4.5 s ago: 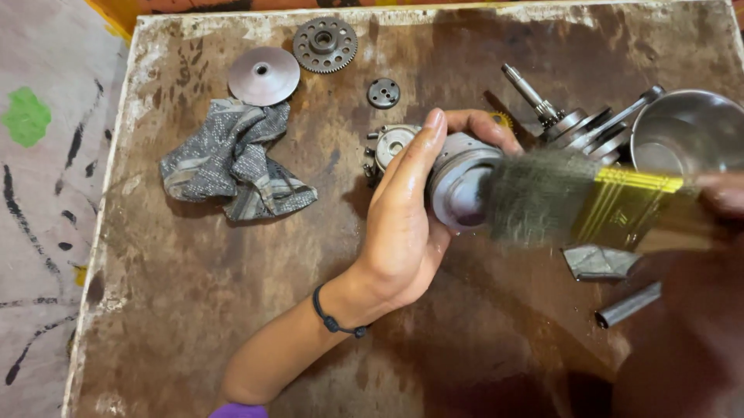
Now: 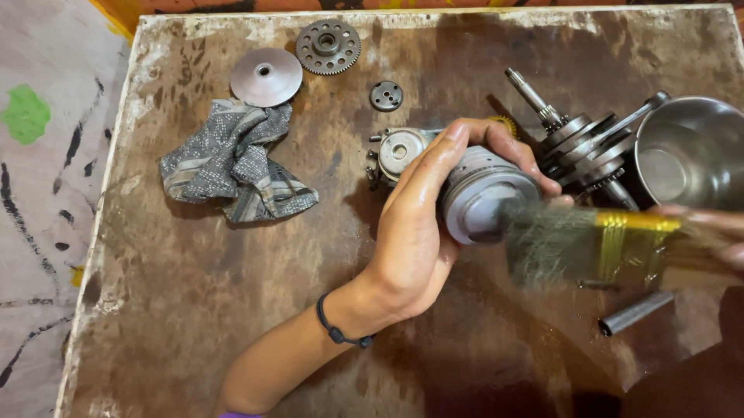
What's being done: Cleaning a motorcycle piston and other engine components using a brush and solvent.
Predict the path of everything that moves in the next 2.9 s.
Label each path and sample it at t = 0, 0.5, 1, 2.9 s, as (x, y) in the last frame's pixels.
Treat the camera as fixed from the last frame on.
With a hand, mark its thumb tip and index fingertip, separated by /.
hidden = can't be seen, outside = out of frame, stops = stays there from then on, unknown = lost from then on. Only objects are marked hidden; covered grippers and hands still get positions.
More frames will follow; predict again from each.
left hand: (452, 126)/(500, 167) (444, 120)/(494, 165) (438, 126)/(483, 175) (438, 125)/(490, 172)

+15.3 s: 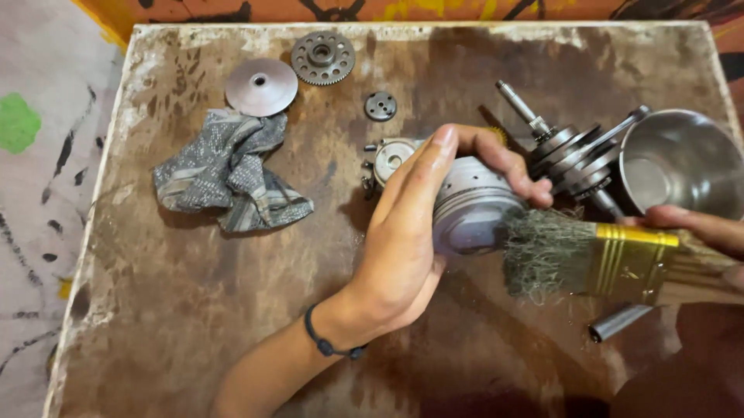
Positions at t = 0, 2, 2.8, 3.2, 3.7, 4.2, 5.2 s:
silver metal piston: (477, 207) (498, 187) (504, 201) (501, 205) (522, 174) (519, 177) (529, 219)
paintbrush with yellow ferrule: (630, 265) hidden (669, 251) (650, 222) (664, 270) (650, 268) (684, 253)
left hand: (440, 130)/(493, 176) (528, 235)/(518, 151) (519, 257)/(523, 137) (506, 249)/(503, 169) (508, 211)/(526, 190) (479, 214)/(556, 149) (493, 243)/(569, 180)

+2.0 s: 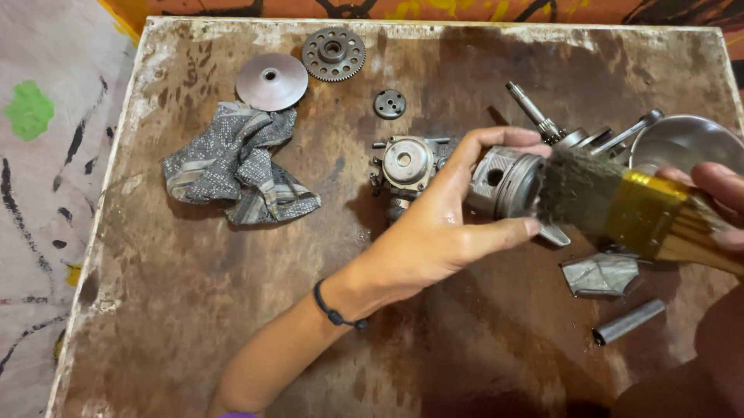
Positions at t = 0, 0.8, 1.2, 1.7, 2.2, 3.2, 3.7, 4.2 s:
silver metal piston: (507, 185) (513, 199) (510, 202) (532, 171) (530, 174) (538, 215) (507, 210) (512, 208)
paintbrush with yellow ferrule: hidden (674, 249) (655, 221) (669, 268) (656, 265) (686, 255) (636, 277) (646, 259)
left hand: (536, 232)/(527, 150) (527, 254)/(534, 136) (514, 246)/(512, 167) (517, 207)/(538, 186) (488, 210)/(568, 145) (502, 240)/(579, 176) (486, 226)/(568, 177) (479, 232)/(571, 161)

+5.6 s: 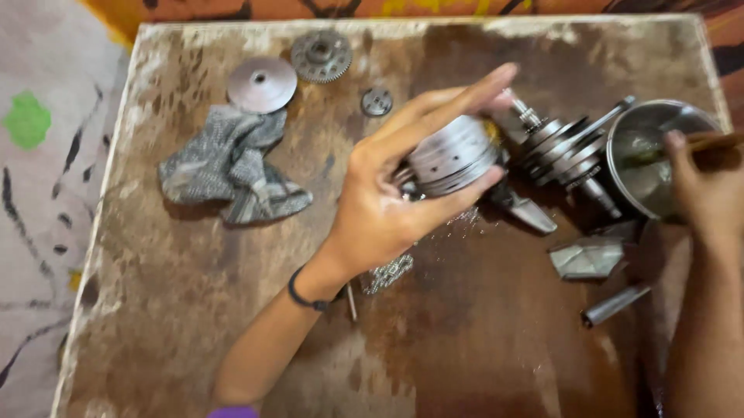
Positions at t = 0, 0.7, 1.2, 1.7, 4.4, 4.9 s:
silver metal piston: (451, 156) (418, 143) (458, 176) (444, 177) (458, 258) (460, 258)
paintbrush with yellow ferrule: (665, 150) (654, 166) (645, 181) (678, 161) hidden hidden
left hand: (496, 193)/(495, 105) (462, 167)/(449, 78) (489, 209)/(501, 133) (470, 204)/(491, 123) (418, 286)/(527, 210) (447, 291)/(516, 216)

